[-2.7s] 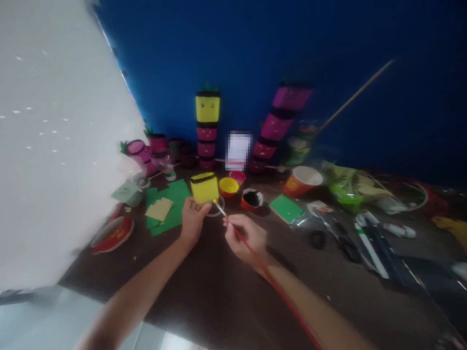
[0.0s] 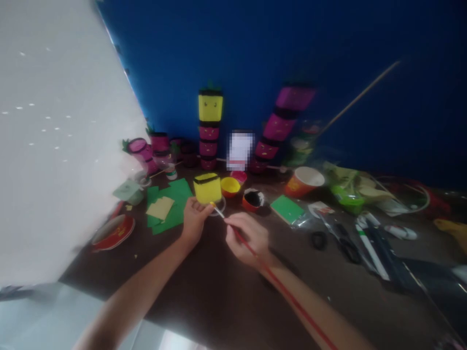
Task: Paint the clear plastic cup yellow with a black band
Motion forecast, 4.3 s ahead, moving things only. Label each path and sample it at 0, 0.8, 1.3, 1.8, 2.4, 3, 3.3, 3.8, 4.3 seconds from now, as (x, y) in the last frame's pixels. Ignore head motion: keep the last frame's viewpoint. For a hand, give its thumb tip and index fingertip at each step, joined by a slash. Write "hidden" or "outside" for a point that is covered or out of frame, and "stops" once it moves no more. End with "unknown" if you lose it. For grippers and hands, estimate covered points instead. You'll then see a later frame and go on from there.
yellow painted plastic cup with black band: (208, 190) (212, 195) (215, 196) (218, 197) (215, 192) (218, 193) stops
long red paintbrush: (273, 277) (253, 263) (258, 264) (266, 265) (277, 279) (287, 280) (288, 283) (289, 284) (286, 285)
left hand: (213, 205)/(201, 199) (209, 210)/(215, 207) (214, 216)/(219, 211) (214, 214)/(221, 204) (215, 206)/(216, 201) (217, 206)/(216, 202) stops
right hand: (231, 227)/(223, 223) (223, 215)/(238, 197) (222, 214)/(236, 199) (229, 210)/(239, 199) (246, 219)/(245, 206) (239, 224)/(234, 219) (240, 225)/(235, 221) (240, 227)/(234, 224) (238, 229)/(232, 226)

